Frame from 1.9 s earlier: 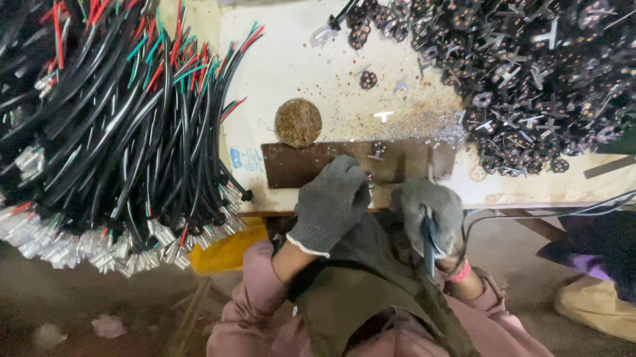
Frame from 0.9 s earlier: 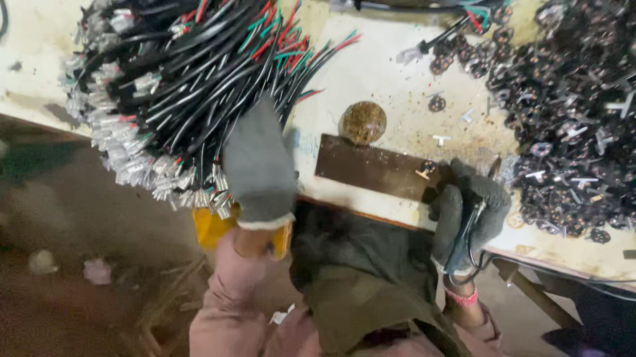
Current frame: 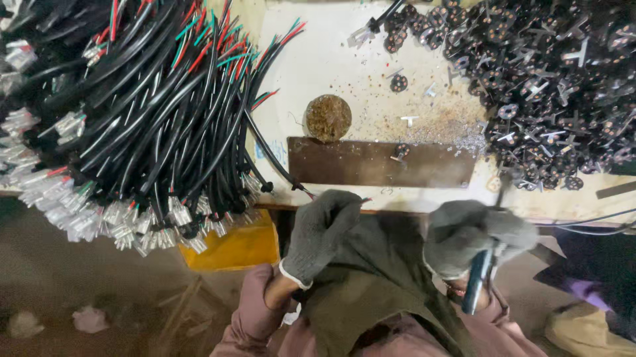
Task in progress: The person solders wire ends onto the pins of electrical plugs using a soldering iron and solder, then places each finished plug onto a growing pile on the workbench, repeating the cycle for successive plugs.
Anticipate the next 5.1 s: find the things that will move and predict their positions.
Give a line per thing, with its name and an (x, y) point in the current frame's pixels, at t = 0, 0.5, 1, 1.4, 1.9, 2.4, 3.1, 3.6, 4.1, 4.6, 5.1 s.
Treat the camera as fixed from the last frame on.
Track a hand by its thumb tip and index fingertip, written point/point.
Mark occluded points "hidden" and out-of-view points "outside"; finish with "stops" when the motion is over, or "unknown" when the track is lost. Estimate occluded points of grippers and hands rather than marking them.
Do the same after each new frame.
soldering iron with blue handle: (489, 243) (418, 219) (420, 218) (424, 216) (422, 219) (438, 221) (427, 221) (424, 219) (432, 220) (431, 195) (432, 229)
black cable with red and green wire ends: (360, 202) (363, 203) (365, 198) (363, 200) (362, 197) (379, 203) (369, 207) (371, 210) (382, 202) (321, 165) (363, 174)
round black plug disc with metal pin: (399, 153) (399, 153) (399, 153) (399, 153) (399, 153) (399, 153) (399, 153) (399, 153) (399, 153) (393, 158) (371, 169)
left hand: (353, 210)/(357, 205) (347, 211)/(349, 203) (354, 209)/(358, 199) (356, 208)/(357, 200) (353, 206)/(355, 199) (371, 215)/(371, 200) (359, 205)/(357, 201) (365, 218)/(368, 207) (371, 212)/(374, 207) (326, 161)/(321, 161) (364, 185)/(359, 178)
right hand: (435, 203)/(438, 192) (383, 209)/(403, 189) (374, 206)/(394, 184) (380, 206)/(399, 183) (376, 207)/(399, 184) (390, 205)/(418, 190) (375, 217)/(390, 192) (387, 213)/(400, 194) (389, 203)/(422, 193) (391, 178)/(418, 158) (395, 210)/(402, 193)

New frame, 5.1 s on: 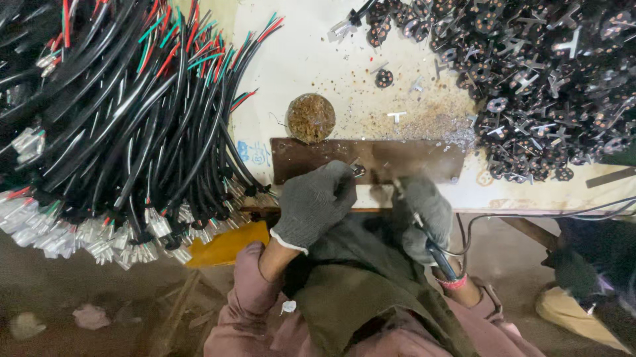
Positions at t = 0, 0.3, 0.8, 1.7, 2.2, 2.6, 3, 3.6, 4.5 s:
soldering iron with blue handle: (422, 226) (405, 227) (403, 225) (402, 225) (400, 225) (402, 222) (402, 222) (440, 235) (403, 175)
right hand: (384, 207)/(391, 191) (386, 213)/(388, 203) (380, 213)/(384, 200) (378, 213)/(382, 202) (377, 209)/(383, 198) (378, 211)/(384, 196) (375, 212)/(380, 197) (424, 197)/(426, 182) (374, 168)/(391, 140)

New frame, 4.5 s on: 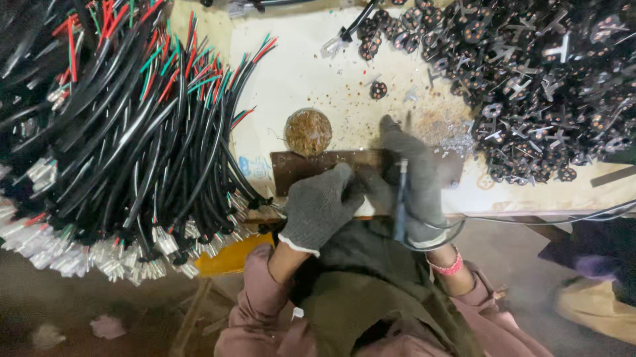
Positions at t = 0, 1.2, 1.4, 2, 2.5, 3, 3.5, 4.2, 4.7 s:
soldering iron with blue handle: (402, 183) (409, 222) (402, 228) (416, 210) (418, 216) (425, 213) (396, 214) (396, 214) (403, 212)
black cable with red and green wire ends: (353, 177) (353, 185) (352, 186) (351, 185) (361, 188) (273, 136) (358, 193) (360, 186) (362, 183)
round black plug disc with metal pin: hidden (354, 174) (352, 175) (352, 177) (357, 179) (269, 120) (361, 187) (364, 182) (366, 178)
left hand: (362, 191)/(347, 183) (354, 201)/(348, 189) (347, 207)/(353, 192) (352, 200)/(350, 193) (360, 200)/(358, 194) (285, 140)/(282, 141) (357, 211)/(355, 200) (358, 198)/(355, 185) (357, 193)/(356, 185)
right hand: (373, 177)/(389, 150) (370, 202)/(382, 189) (367, 208)/(374, 201) (371, 199)/(394, 177) (383, 204)/(403, 185) (388, 195)/(405, 184) (376, 205)/(375, 184) (385, 202)/(384, 187) (372, 197)/(384, 179)

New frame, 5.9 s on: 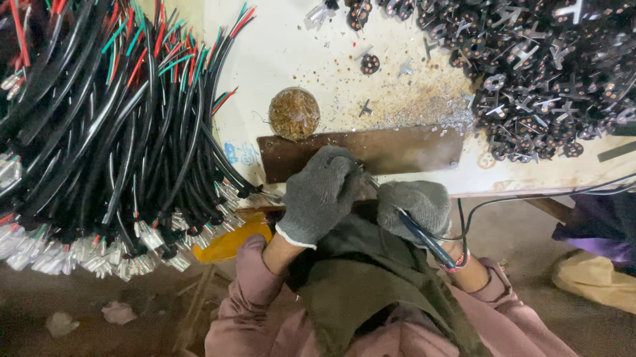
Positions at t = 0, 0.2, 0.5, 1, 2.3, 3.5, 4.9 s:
soldering iron with blue handle: (407, 218) (409, 216) (411, 214) (411, 215) (407, 218) (412, 178) (447, 179)
black cable with red and green wire ends: (357, 169) (355, 169) (357, 168) (357, 169) (356, 168) (319, 178) (344, 204)
round black plug disc with metal pin: (360, 164) (358, 164) (360, 163) (360, 164) (359, 164) (334, 164) hidden
left hand: (354, 175)/(352, 168) (355, 182)/(354, 172) (354, 176)/(352, 170) (354, 175)/(352, 169) (353, 178)/(351, 171) (328, 165)/(327, 166) (329, 208)/(333, 182)
right hand: (389, 201)/(388, 190) (388, 200)/(389, 188) (387, 198)/(389, 186) (388, 200)/(392, 186) (384, 196)/(389, 194) (386, 141)/(393, 127) (417, 159)/(438, 142)

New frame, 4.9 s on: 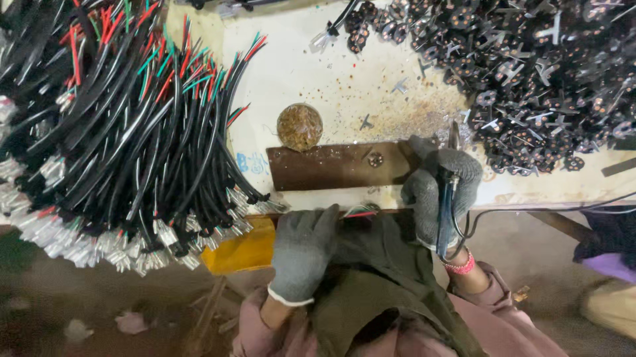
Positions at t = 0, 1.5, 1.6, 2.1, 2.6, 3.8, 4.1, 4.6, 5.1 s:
soldering iron with blue handle: (448, 190) (410, 209) (415, 218) (423, 224) (413, 226) (421, 224) (426, 217) (423, 216) (408, 202)
black cable with red and green wire ends: (231, 169) (349, 197) (352, 199) (361, 212) (346, 200) (364, 214) (368, 213) (359, 195) (311, 175)
left hand: (334, 216)/(337, 192) (339, 206)/(342, 199) (342, 210)/(344, 200) (356, 219)/(357, 211) (347, 208)/(350, 201) (355, 219)/(354, 211) (360, 219)/(360, 212) (350, 201)/(345, 197) (310, 177)/(303, 173)
right hand: (419, 171)/(438, 155) (399, 196)/(399, 189) (389, 203)/(395, 194) (371, 211)/(398, 195) (367, 217)/(380, 200) (378, 226)/(400, 194) (383, 213)/(407, 186) (379, 197)/(402, 180) (374, 176)/(390, 166)

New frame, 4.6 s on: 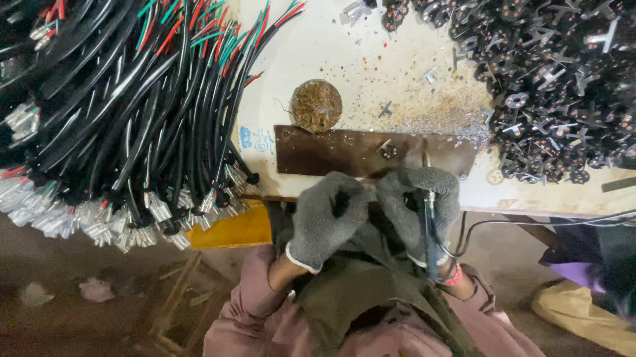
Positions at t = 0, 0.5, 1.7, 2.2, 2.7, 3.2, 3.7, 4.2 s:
soldering iron with blue handle: (429, 213) (416, 198) (433, 220) (413, 223) stops
black cable with red and green wire ends: (368, 185) (322, 160) (358, 166) (361, 168) stops
round black plug disc with metal pin: (388, 150) (384, 156) (363, 162) stops
left hand: (357, 191)/(352, 186) (319, 161)/(313, 157) (355, 175)/(353, 166) (358, 178)/(355, 168) (360, 181)/(358, 171) (361, 178)/(357, 169) (363, 181)/(360, 173) (364, 181)/(361, 174)
right hand: (385, 189)/(414, 175) (383, 167)/(403, 159) (396, 189)/(394, 179) (398, 206)/(401, 195) stops

